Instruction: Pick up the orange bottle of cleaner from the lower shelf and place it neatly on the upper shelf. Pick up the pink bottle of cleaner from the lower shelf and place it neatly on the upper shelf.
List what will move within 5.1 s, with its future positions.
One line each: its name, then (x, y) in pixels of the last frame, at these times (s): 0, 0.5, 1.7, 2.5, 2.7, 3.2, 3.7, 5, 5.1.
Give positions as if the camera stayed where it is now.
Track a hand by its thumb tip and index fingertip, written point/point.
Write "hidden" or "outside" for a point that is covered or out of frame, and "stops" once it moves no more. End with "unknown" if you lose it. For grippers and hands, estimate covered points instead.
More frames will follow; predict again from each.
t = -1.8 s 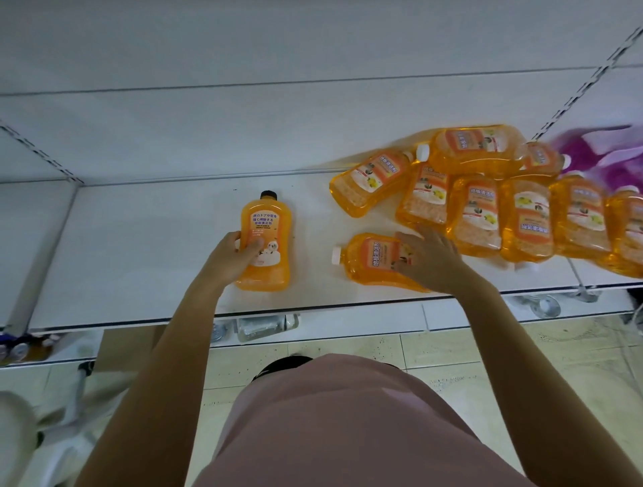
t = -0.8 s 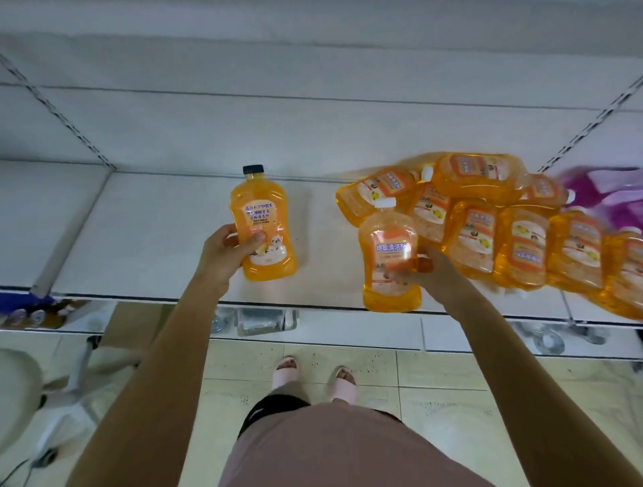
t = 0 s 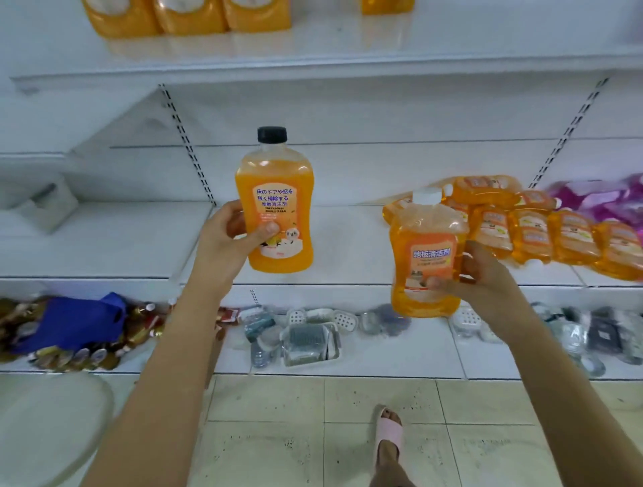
orange cleaner bottle with black cap: (276, 206) outside outside outside outside outside outside hidden hidden
orange cleaner bottle with white cap: (428, 257) (472, 67) outside outside outside outside outside hidden hidden
left hand: (276, 222)/(263, 201) outside outside outside outside (403, 19)/(388, 16) (400, 10)/(382, 16) (329, 303)/(328, 293) (328, 324)/(326, 315)
right hand: (419, 286)/(438, 248) (475, 112)/(481, 42) outside outside outside outside outside (461, 319)/(459, 306) (457, 348)/(458, 337)

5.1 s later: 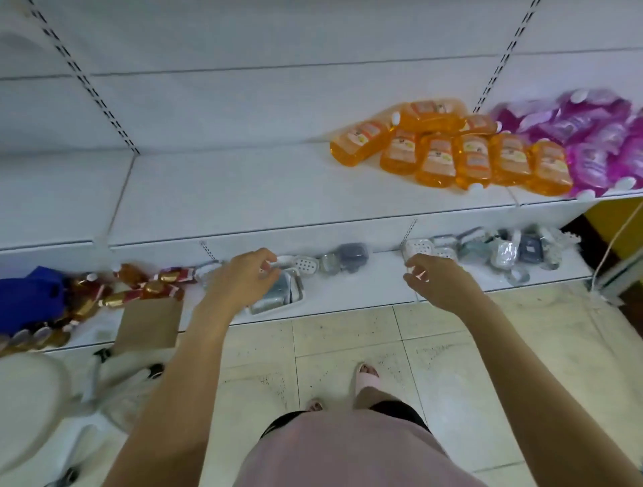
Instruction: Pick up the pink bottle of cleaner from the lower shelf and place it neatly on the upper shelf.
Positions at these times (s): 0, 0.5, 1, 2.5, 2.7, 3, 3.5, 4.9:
orange cleaner bottle with white cap: (361, 141) (361, 141) (361, 141) (351, 173) (355, 170) (366, 149) (335, 144) outside
orange cleaner bottle with white cap: (430, 114) (430, 114) (430, 114) hidden (449, 133) (467, 126) (461, 162) outside
left hand: (278, 268)/(276, 259) (327, 238)/(322, 233) (351, 148)/(343, 144) (363, 167)/(342, 180) (366, 169)/(346, 175) (375, 159)/(354, 154) (345, 163)/(322, 143) outside
right hand: (405, 274)/(405, 264) (424, 261)/(422, 255) (431, 176)/(428, 173) unknown

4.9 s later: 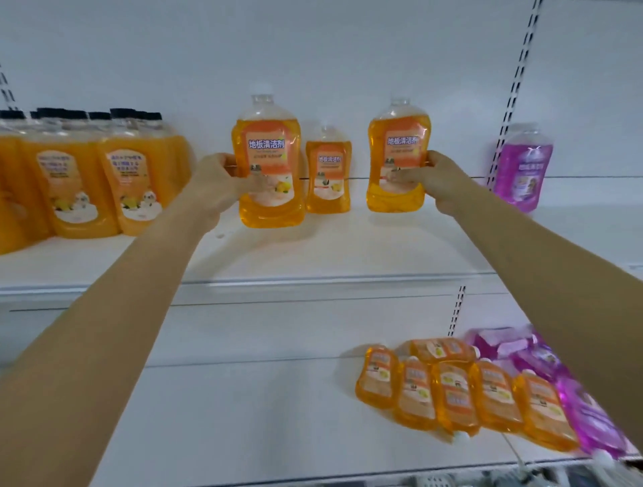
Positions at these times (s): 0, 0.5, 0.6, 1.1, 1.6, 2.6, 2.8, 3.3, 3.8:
orange cleaner bottle with white cap: (268, 166) (270, 170) (270, 171) (271, 175) (271, 174) (296, 257) (296, 257) hidden hidden
orange cleaner bottle with white cap: (398, 161) (374, 171) (374, 171) (374, 183) stops
right hand: (386, 178)/(395, 159) (365, 184)/(386, 166) (363, 183)/(387, 166) (338, 221)/(330, 210) (338, 223)/(334, 218) (432, 440)/(427, 417) outside outside (448, 439)/(450, 434)

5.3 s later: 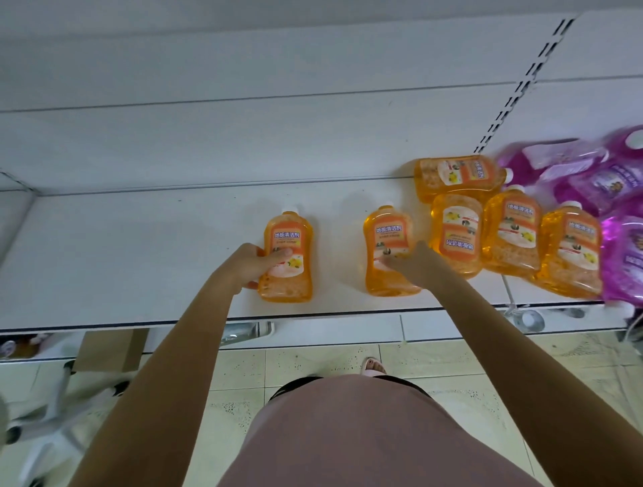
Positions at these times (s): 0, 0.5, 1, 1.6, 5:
orange cleaner bottle with white cap: (286, 257) (254, 266) (211, 371) hidden hidden
orange cleaner bottle with white cap: (390, 252) (385, 296) (400, 393) hidden hidden
left hand: (293, 248)/(281, 261) (255, 266)/(240, 258) (207, 388)/(185, 351) unknown
right hand: (376, 255)/(399, 254) (375, 310)/(386, 305) (394, 437)/(408, 388) unknown

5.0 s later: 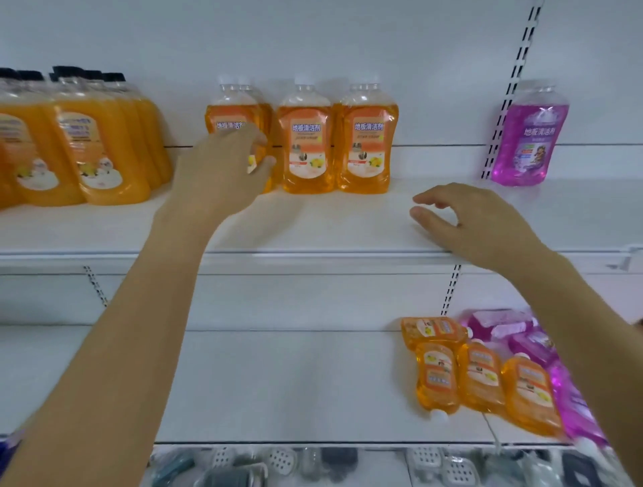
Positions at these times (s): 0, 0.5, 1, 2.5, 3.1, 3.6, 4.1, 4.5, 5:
orange cleaner bottle with white cap: (437, 377) (437, 377) (437, 377) (405, 379) (379, 384) (377, 385) (364, 369) (367, 386) (357, 396)
orange cleaner bottle with white cap: (481, 377) (481, 377) (481, 377) (482, 372) (469, 389) (469, 393) (475, 427) (496, 445) outside
right hand: (410, 205)/(409, 193) (398, 454)/(409, 418) outside (478, 376)/(481, 357) (465, 406)/(458, 378) (456, 392)/(470, 401) (464, 435)/(485, 432) (486, 471)/(498, 437) outside/(548, 413)

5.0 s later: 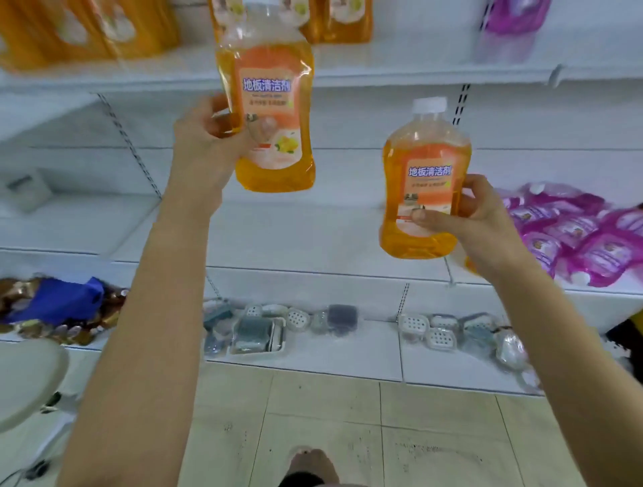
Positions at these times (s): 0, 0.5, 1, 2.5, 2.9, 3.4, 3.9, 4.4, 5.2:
orange cleaner bottle with white cap: (268, 105) outside outside outside hidden hidden hidden hidden hidden
orange cleaner bottle with white cap: (425, 186) outside outside outside hidden hidden hidden hidden hidden
orange cleaner bottle with white cap: (493, 249) (493, 249) (493, 249) (493, 249) (493, 249) (493, 249) (493, 249) (490, 251) (474, 263)
orange cleaner bottle with white cap: (421, 207) (421, 207) (421, 207) (421, 207) (421, 207) (421, 207) (421, 207) (423, 211) (385, 240)
left hand: (276, 116)/(257, 97) outside outside (188, 78)/(190, 60) (276, 246)/(277, 236) (335, 289)/(336, 284) (404, 211)/(403, 205) (421, 212)/(417, 197) (394, 229)/(378, 237)
right hand: (411, 214)/(436, 181) outside outside (310, 122)/(332, 99) (399, 295)/(405, 284) (449, 351)/(453, 348) (472, 278)/(474, 276) (492, 242)/(502, 233) (460, 247)/(480, 255)

